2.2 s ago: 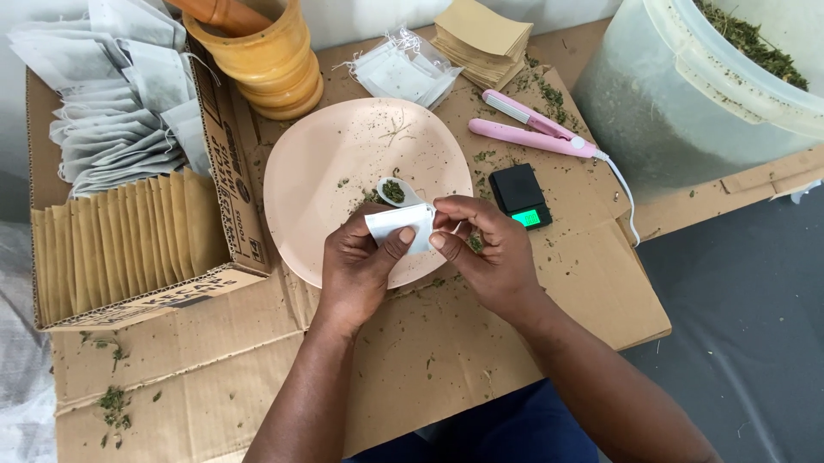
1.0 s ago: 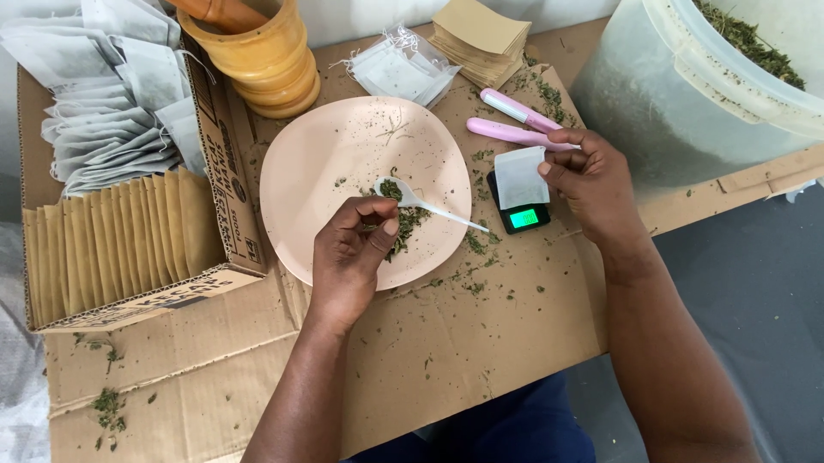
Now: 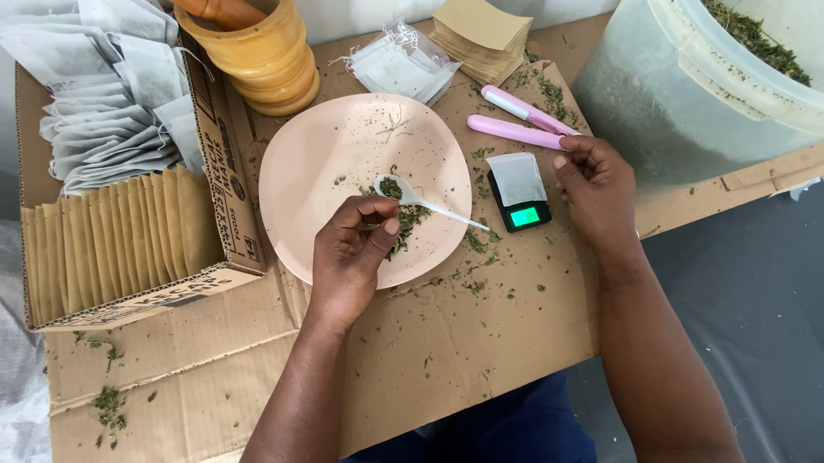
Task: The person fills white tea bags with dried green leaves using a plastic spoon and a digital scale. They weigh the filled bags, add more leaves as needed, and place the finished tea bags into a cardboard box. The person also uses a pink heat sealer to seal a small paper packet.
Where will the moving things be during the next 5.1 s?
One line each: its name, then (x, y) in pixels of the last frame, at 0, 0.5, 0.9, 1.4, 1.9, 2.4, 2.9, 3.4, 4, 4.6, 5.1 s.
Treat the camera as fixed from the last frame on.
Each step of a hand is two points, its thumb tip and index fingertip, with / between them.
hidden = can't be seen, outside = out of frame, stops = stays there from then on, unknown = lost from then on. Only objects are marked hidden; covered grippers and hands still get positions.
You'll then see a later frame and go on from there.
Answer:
white tea bag: (516, 179) (516, 179) (516, 179) (516, 179) (516, 179) (516, 179) (516, 179) (516, 179) (520, 172) (366, 185) (326, 201)
left hand: (393, 221)/(394, 206) (392, 222)/(393, 208) (392, 222)/(393, 208) (392, 222)/(394, 207) (393, 223)/(396, 207) (395, 224)/(396, 208) (395, 224)/(396, 207) (394, 224)/(395, 207) (374, 216)/(375, 200) (374, 221)/(345, 175) (318, 198)/(313, 188)
right hand: (561, 158)/(563, 144) (561, 159)/(562, 145) (561, 159)/(562, 145) (560, 159)/(562, 146) (561, 159)/(563, 144) (560, 160)/(562, 145) (553, 161)/(552, 146) (539, 154)/(538, 141) (548, 150)/(555, 130) (395, 173)/(403, 137) (381, 183)/(379, 156)

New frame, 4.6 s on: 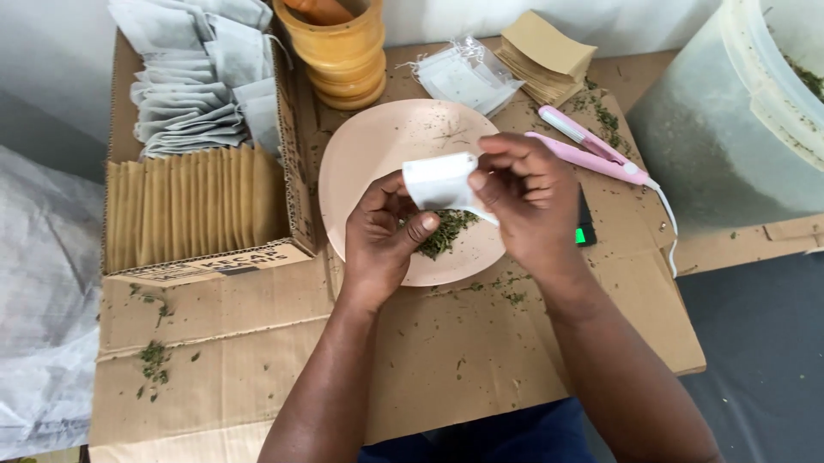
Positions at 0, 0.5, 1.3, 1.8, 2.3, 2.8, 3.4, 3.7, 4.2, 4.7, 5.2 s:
white tea bag: (440, 183) (395, 193) (384, 192) (392, 199) (405, 211) (414, 209) (422, 194) (426, 196) (426, 196) (421, 194) (417, 190)
white plastic spoon: (484, 213) (484, 213) (472, 204) (484, 168) (471, 177) (457, 197) (472, 188) (468, 195) (469, 195) (474, 189) (486, 180)
left hand: (441, 218)/(417, 171) (389, 190)/(384, 180) (372, 185)/(365, 181) (375, 187)/(375, 185) (395, 191)/(392, 193) (412, 198)/(407, 195) (409, 218)/(391, 168) (411, 215)/(395, 171) (407, 216)/(400, 182) (401, 211)/(398, 180) (395, 209)/(392, 180)
right hand: (469, 175)/(484, 142) (449, 183)/(453, 158) (481, 211)/(484, 204) (486, 172)/(490, 167) (480, 178)/(480, 174) (465, 194)/(462, 193) (480, 184)/(472, 183) (474, 191)/(469, 190) (476, 188)/(470, 186) (481, 184)/(475, 180) (496, 178)/(493, 173)

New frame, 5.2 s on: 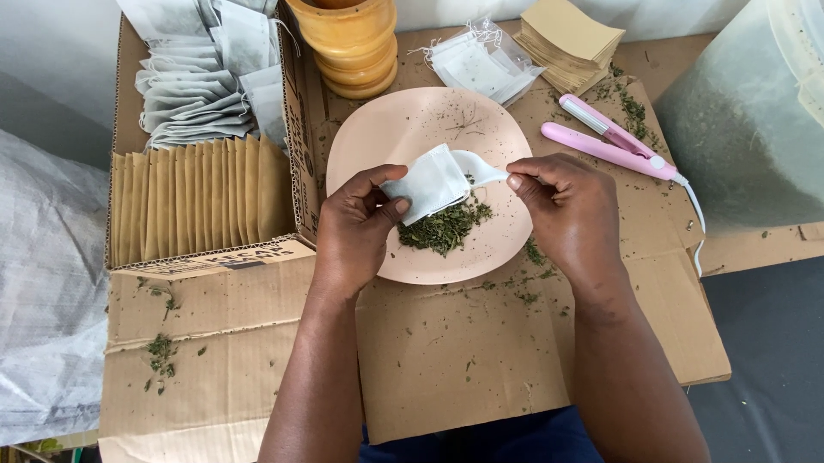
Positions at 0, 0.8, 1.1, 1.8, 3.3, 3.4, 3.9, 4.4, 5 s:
white tea bag: (427, 184) (396, 156) (402, 158) (425, 178) (433, 186) stops
white plastic spoon: (501, 175) (495, 175) (500, 175) (480, 194) stops
left hand: (404, 204)/(401, 173) (390, 186)/(365, 142) (405, 191)/(378, 143) (442, 206)/(430, 164) (438, 195)/(440, 183) stops
right hand: (512, 173)/(508, 167) (512, 180)/(507, 172) (514, 181)/(506, 174) (468, 190)/(459, 182) (545, 172)/(540, 160) (582, 187)/(579, 172) (603, 208)/(596, 192) (606, 208)/(593, 191) (623, 210)/(599, 186)

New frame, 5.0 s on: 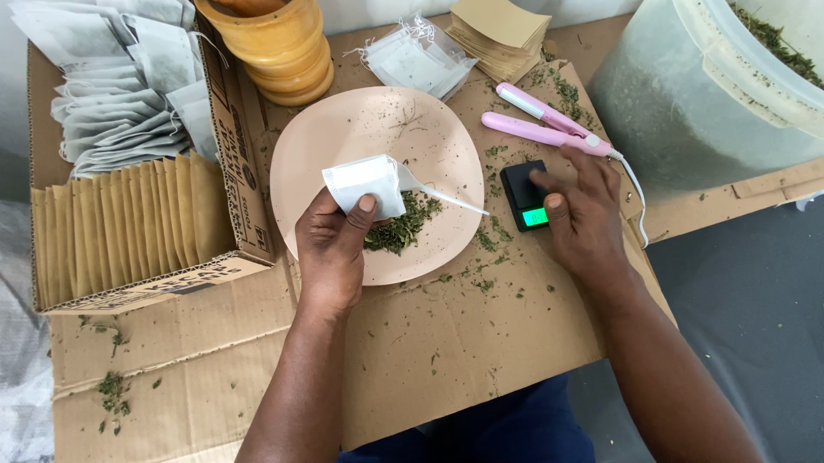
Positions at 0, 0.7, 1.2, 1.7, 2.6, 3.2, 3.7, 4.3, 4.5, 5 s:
white tea bag: (364, 186) (366, 186) (367, 186) (383, 191) (477, 228) (552, 170) (537, 178) stops
left hand: (369, 197)/(370, 184) (371, 197)/(372, 185) (372, 198)/(372, 185) (388, 202)/(388, 184) (459, 241)/(461, 220) (414, 217)/(413, 197) (416, 220)/(417, 199) stops
right hand: (555, 192)/(534, 171) (560, 200)/(558, 172) (559, 201)/(555, 171) (548, 193)/(543, 180) (488, 233)/(488, 225) (573, 171)/(566, 166) (563, 173)/(568, 160) (577, 168)/(572, 159) (586, 165)/(578, 157) (587, 164)/(577, 157)

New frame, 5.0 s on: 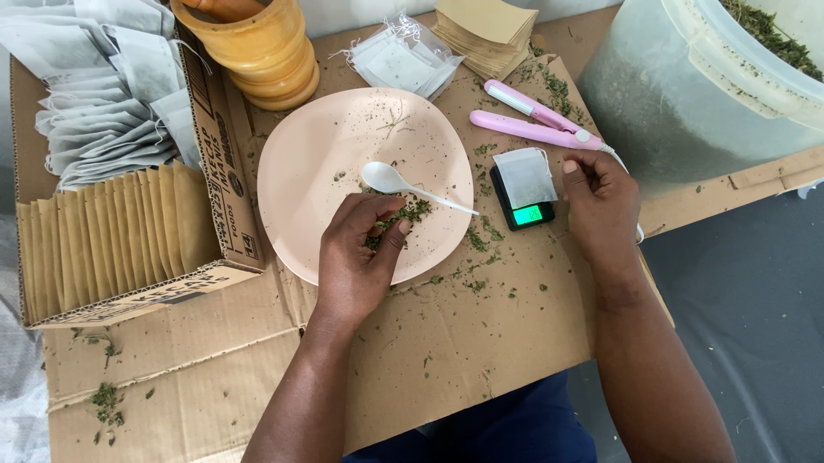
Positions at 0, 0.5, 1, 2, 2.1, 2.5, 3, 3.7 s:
white tea bag: (525, 176) (525, 176) (525, 176) (525, 176) (525, 176) (524, 179) (533, 150) (331, 200)
left hand: (403, 221)/(404, 201) (403, 220)/(403, 202) (404, 223)/(405, 203) (403, 221)/(404, 202) (403, 221)/(404, 202) (401, 224)/(401, 206) (349, 204)/(347, 183) (321, 196)/(315, 183)
right hand: (576, 160)/(566, 153) (574, 161)/(566, 153) (575, 160)/(566, 154) (566, 163)/(560, 155) (562, 162)/(556, 155) (550, 162)/(552, 148) (552, 157)/(564, 139) (356, 204)/(358, 182)

